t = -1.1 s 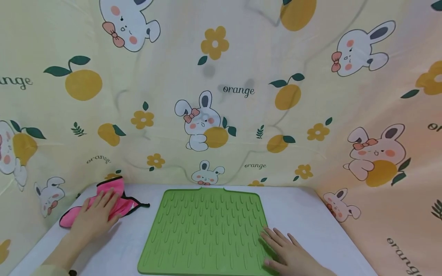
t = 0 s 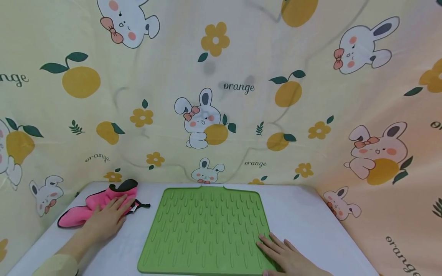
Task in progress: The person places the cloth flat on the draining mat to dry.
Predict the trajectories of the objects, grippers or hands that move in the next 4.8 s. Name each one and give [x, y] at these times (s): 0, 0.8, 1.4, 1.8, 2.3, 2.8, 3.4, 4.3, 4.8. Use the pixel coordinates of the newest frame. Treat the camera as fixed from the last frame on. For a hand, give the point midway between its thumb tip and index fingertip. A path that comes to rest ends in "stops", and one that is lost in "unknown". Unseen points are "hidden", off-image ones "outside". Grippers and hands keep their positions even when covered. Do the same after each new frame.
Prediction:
pink cloth with black trim: [102, 204] [101, 207] [102, 208] [110, 200] [132, 190] [167, 191] [195, 215] [193, 225] [196, 229]
left hand: [135, 208] [134, 209] [133, 208] [134, 198] [149, 189] [181, 191] [215, 222] [217, 243] [204, 213]
right hand: [263, 255] [263, 255] [263, 255] [263, 255] [263, 255] [262, 255] [263, 255] [262, 255] [245, 222]

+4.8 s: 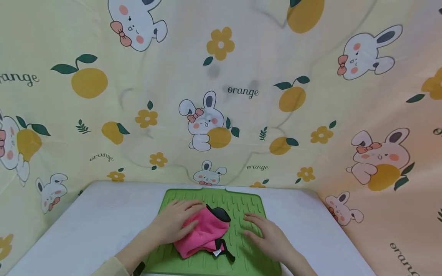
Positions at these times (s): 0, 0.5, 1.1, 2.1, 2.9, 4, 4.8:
pink cloth with black trim: [198, 229] [192, 230] [193, 229] [195, 227] [203, 221] [206, 222] [208, 221]
left hand: [206, 214] [183, 203] [174, 214] [168, 204] [171, 201] [177, 214] [177, 220]
right hand: [246, 224] [222, 212] [220, 213] [229, 215] [244, 213] [244, 215] [242, 221]

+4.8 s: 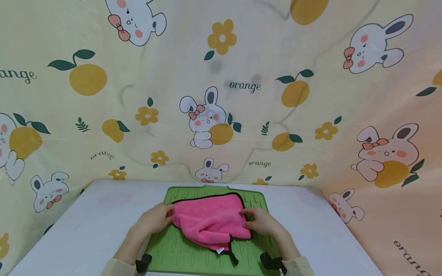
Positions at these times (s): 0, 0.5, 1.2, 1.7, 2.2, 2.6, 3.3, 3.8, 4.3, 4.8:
pink cloth with black trim: [210, 219] [213, 218] [216, 209] [216, 214] stops
left hand: [179, 218] [182, 205] [185, 194] [189, 204] [202, 213] [209, 230] [209, 234] [201, 216] [207, 226] [203, 245]
right hand: [245, 219] [249, 210] [256, 203] [254, 209] [242, 215] [235, 230] [236, 223] [244, 215] [244, 217] [242, 225]

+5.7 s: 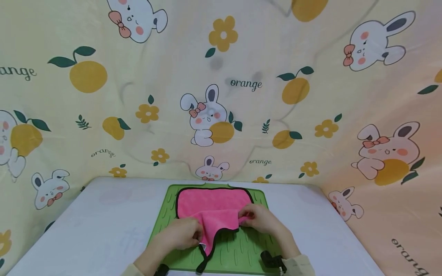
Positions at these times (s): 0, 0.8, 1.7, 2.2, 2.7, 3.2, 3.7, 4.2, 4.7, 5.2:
pink cloth with black trim: [214, 215] [215, 216] [213, 226] stops
left hand: [202, 243] [182, 232] [174, 242] [184, 216] [186, 217] [184, 208] [184, 208] [184, 205] [193, 239] [189, 253]
right hand: [243, 221] [254, 219] [252, 241] [254, 251] [251, 247] [254, 248] [254, 250] [262, 266] [252, 255] [248, 250]

